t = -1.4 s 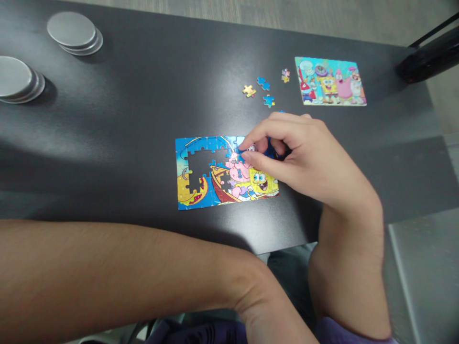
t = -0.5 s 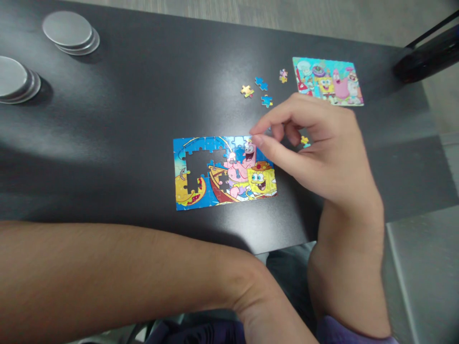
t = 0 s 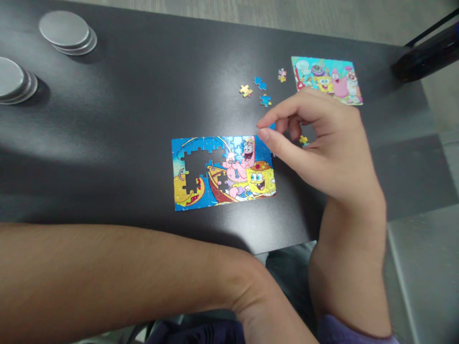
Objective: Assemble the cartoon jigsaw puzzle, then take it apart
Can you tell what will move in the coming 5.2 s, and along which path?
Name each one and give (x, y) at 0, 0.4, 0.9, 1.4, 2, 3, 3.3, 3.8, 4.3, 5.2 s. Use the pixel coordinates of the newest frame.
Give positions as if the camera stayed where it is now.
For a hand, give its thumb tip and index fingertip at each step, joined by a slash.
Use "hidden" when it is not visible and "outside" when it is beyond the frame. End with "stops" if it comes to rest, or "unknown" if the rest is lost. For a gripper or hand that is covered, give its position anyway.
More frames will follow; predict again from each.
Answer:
right hand: (250, 132)/(259, 135) (265, 135)/(257, 139) (264, 140)/(259, 139) (248, 154)/(246, 146) (247, 154)/(242, 145) (235, 147)/(235, 137) (234, 153)/(234, 137) (233, 159)/(234, 138) (233, 163)/(232, 137) (235, 160)/(233, 133)

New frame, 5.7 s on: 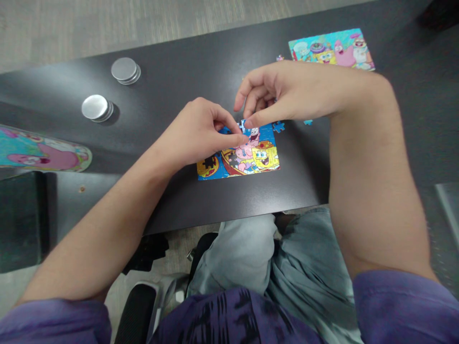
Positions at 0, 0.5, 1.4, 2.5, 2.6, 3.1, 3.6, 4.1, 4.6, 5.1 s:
pink puzzle piece with cartoon mouth: (254, 136) (254, 136) (240, 114) (218, 109) (218, 109) hidden hidden hidden hidden hidden
blue puzzle piece with pink tab: hidden hidden (231, 112) (211, 110) (211, 109) hidden hidden hidden hidden hidden
left hand: (248, 142)/(234, 141) (249, 143)/(235, 141) (240, 126)/(224, 122) (213, 115)/(202, 119) (221, 115)/(205, 114) (238, 126)/(228, 126) stops
right hand: (242, 136)/(237, 115) (244, 136)/(242, 114) (244, 124)/(244, 117) (238, 133)/(245, 124) (239, 133)/(246, 124) (242, 132)/(248, 123) (242, 131)/(249, 123) (243, 131)/(250, 123) (237, 135)/(248, 123) (242, 131)/(249, 122)

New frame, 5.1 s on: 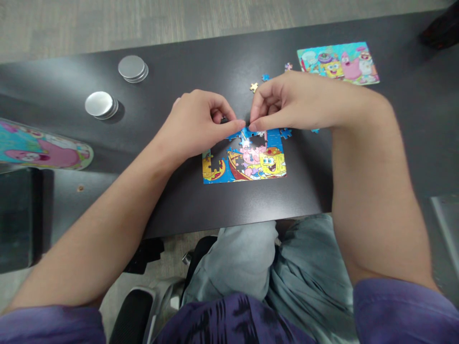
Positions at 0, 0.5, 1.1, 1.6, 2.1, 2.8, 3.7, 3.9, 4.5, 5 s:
left hand: (245, 128)/(233, 129) (245, 130)/(233, 128) (247, 140)/(238, 130) (249, 144)/(240, 131) (245, 131)/(235, 128) (240, 137)/(233, 132) (241, 132)/(234, 130) (241, 131)/(235, 131) (243, 132)/(237, 130) (246, 135)/(237, 131)
right hand: (247, 135)/(256, 127) (247, 135)/(256, 126) (250, 134)/(256, 126) (250, 135)/(254, 126) (246, 137)/(253, 126) (249, 136)/(247, 135) (249, 136)/(248, 125) (250, 133)/(247, 123) (246, 139)/(245, 120) (245, 137)/(249, 121)

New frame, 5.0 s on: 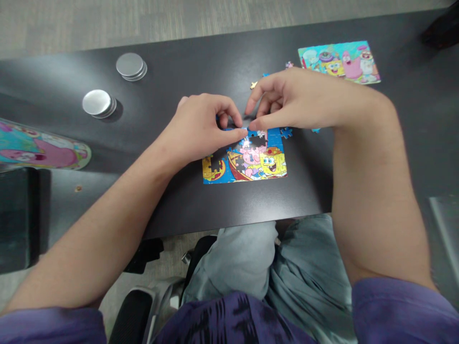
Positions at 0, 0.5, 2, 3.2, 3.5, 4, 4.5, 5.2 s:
pink puzzle piece with cartoon mouth: hidden hidden hidden (225, 108) (227, 108) (240, 108) (244, 103) (254, 106)
blue puzzle piece with pink tab: hidden hidden hidden (217, 108) (219, 108) (234, 108) (237, 104) (236, 98)
left hand: (246, 135)/(238, 130) (253, 131)/(241, 129) (244, 130)/(241, 126) (225, 116)/(218, 107) (229, 116)/(223, 108) (235, 111)/(235, 103) (245, 107)/(236, 97) (241, 103)/(233, 97)
right hand: (246, 137)/(249, 120) (260, 124)/(260, 118) (248, 138)/(257, 127) (240, 108)/(249, 104) (232, 110)/(236, 105) (237, 109)/(247, 109) (235, 108)/(248, 106) (243, 123)/(259, 109)

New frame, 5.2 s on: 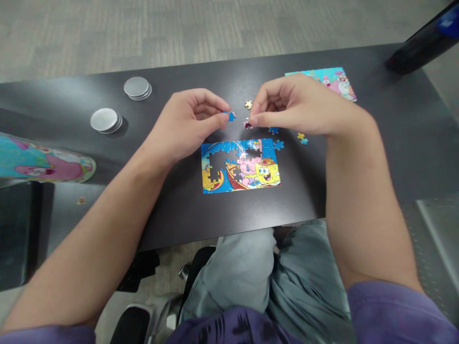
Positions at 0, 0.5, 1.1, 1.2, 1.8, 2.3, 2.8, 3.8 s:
pink puzzle piece with cartoon mouth: (247, 123) (255, 153) (254, 153) (255, 153) (257, 150) (257, 150) (257, 150) hidden
blue puzzle piece with pink tab: (232, 116) (231, 119) (231, 121) (232, 120) (226, 115) (220, 104) (222, 105) (223, 107)
blue puzzle piece with pink edge: hidden hidden hidden hidden (278, 120) (278, 120) (274, 120) (245, 150)
left hand: (236, 120)/(229, 115) (244, 122)/(230, 118) (238, 125)/(230, 119) (239, 124)/(230, 119) (230, 122)/(228, 105) (222, 110)/(224, 106) (221, 114)/(226, 106) (224, 119)/(226, 105)
right hand: (238, 137)/(253, 125) (247, 159)/(259, 151) (251, 157)/(261, 152) (250, 157)/(262, 151) (252, 103)/(275, 98) (281, 125)/(276, 112) (266, 127)/(277, 116) (239, 161)/(249, 151)

